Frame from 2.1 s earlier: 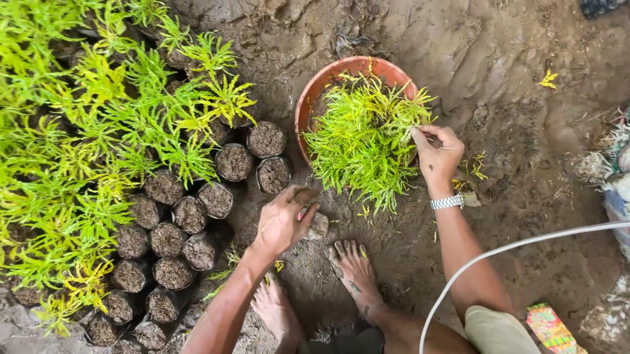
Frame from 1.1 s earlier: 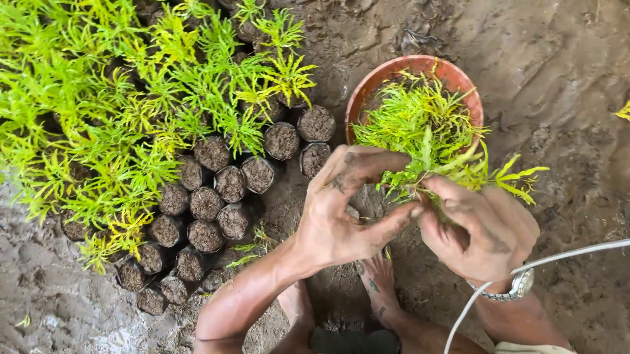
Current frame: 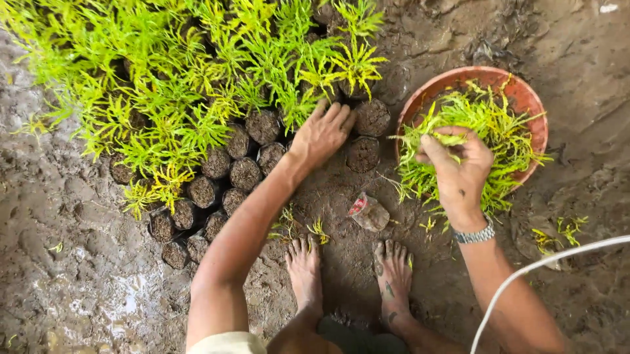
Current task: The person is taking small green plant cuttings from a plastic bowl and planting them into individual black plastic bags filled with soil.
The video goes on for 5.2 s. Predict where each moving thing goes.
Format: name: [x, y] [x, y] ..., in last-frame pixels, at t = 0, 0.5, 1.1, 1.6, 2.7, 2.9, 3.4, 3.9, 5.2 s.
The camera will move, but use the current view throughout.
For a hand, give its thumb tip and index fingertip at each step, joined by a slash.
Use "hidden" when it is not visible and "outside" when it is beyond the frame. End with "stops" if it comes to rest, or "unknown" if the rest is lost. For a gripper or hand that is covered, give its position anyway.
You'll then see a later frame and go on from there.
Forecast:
small yellow-green leafy cutting: [436, 139] [447, 146] [402, 130] [376, 122] [335, 124] [333, 123] [337, 126] [319, 128] [319, 128]
sparse thin-leaved cutting: hidden hidden hidden hidden hidden hidden hidden [442, 188] [466, 129]
left hand: [320, 138]/[349, 118] [327, 133]/[339, 123] [328, 149]/[334, 137] [330, 142]/[328, 133] [330, 153]/[327, 118] [334, 151]/[326, 108] [326, 130]/[330, 127] [385, 144]/[371, 104] [372, 131]/[366, 120]
right hand: [422, 141]/[427, 132] [431, 145]/[437, 136] [398, 136]/[403, 123] [374, 129]/[380, 115] [341, 137]/[337, 116] [333, 135]/[329, 109] [395, 194]/[390, 180] [448, 178]/[434, 165] [451, 127]/[442, 129]

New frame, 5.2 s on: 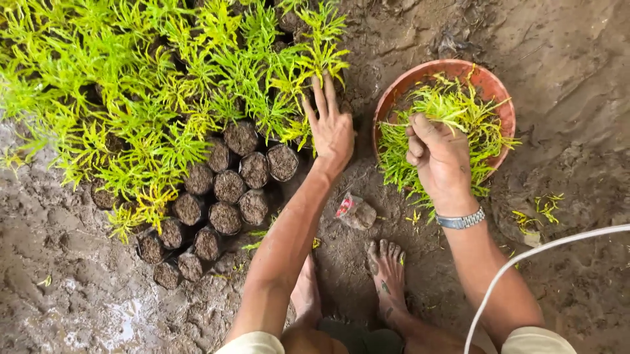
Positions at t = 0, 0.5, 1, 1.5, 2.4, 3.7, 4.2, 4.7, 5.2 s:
sparse thin-leaved cutting: [433, 120] [408, 110] [399, 104] [383, 96] [355, 118] stops
long-leaved pale green cutting: hidden hidden hidden hidden [462, 106] [521, 134] [561, 131] [547, 88] [462, 99]
left hand: [350, 130]/[343, 120] [339, 128]/[340, 123] [326, 118]/[335, 124] [333, 115]/[337, 122] [339, 113]/[348, 106] [322, 171]/[353, 152] [322, 168]/[352, 152] [323, 165]/[349, 149] [325, 162]/[350, 150]
right hand: [420, 119]/[412, 121] [395, 113]/[395, 117] [383, 104]/[401, 137] [367, 100]/[392, 128] [475, 116]/[481, 102] [501, 167]/[496, 162] [535, 164]/[526, 154] [528, 113]/[538, 106] [481, 146]/[495, 129]

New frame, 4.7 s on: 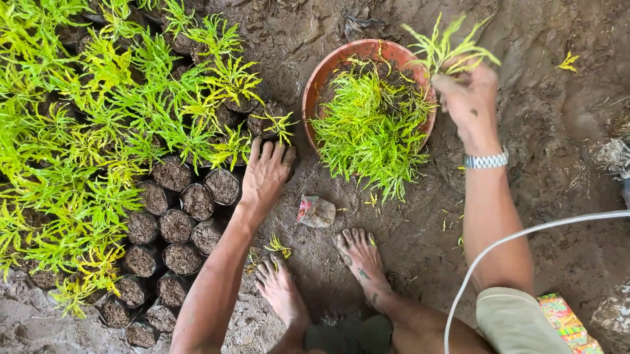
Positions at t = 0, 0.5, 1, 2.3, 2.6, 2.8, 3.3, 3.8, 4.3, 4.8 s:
long-leaved pale green cutting: [445, 51] [378, 80] stops
small green leafy cutting: hidden hidden [435, 120] [299, 147] [278, 152] [275, 152] [290, 151] [278, 153] stops
large bushy green cutting: hidden hidden hidden hidden hidden hidden hidden [387, 142] [438, 116] [418, 112]
left hand: [269, 177]/[291, 154] [270, 174]/[292, 155] [288, 185]/[284, 163] [281, 180]/[275, 171] [284, 185]/[266, 155] [283, 183]/[267, 150] [281, 167]/[282, 160] [276, 183]/[251, 138] [252, 213]/[226, 178] [251, 202]/[213, 171]
right hand: [435, 80]/[441, 71] [412, 118]/[420, 98] [452, 145]/[435, 120] [296, 154]/[299, 129] [281, 162]/[277, 140] [282, 164]/[274, 140] [418, 124]/[417, 115] [398, 156]/[385, 141] [432, 135]/[431, 121] [403, 122]/[411, 128]

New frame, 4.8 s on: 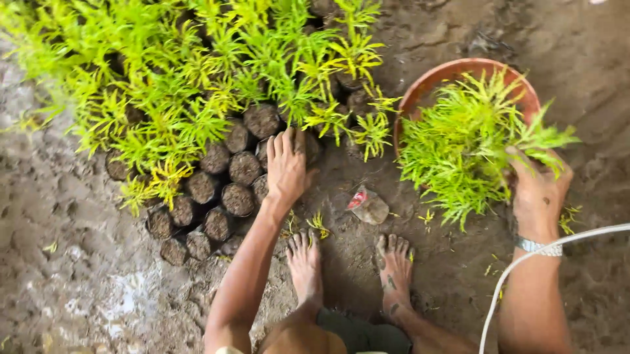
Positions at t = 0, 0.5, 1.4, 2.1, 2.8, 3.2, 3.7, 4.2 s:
large bushy green cutting: [532, 140] [435, 126] [375, 119] [366, 123] [361, 128] [344, 128] [335, 126] [303, 142]
left hand: [318, 170]/[298, 128] [295, 159]/[303, 138] [321, 149]/[308, 144] [309, 161]/[304, 148] [302, 170]/[303, 163] [305, 163]/[310, 159] [318, 174]/[307, 157] [296, 173]/[289, 147]
right hand: [510, 145]/[517, 154] [425, 147]/[430, 140] [374, 132]/[382, 122] [366, 139]/[392, 118] [356, 146]/[382, 131] [336, 148]/[357, 128] [336, 151]/[347, 140] [312, 158]/[309, 150]

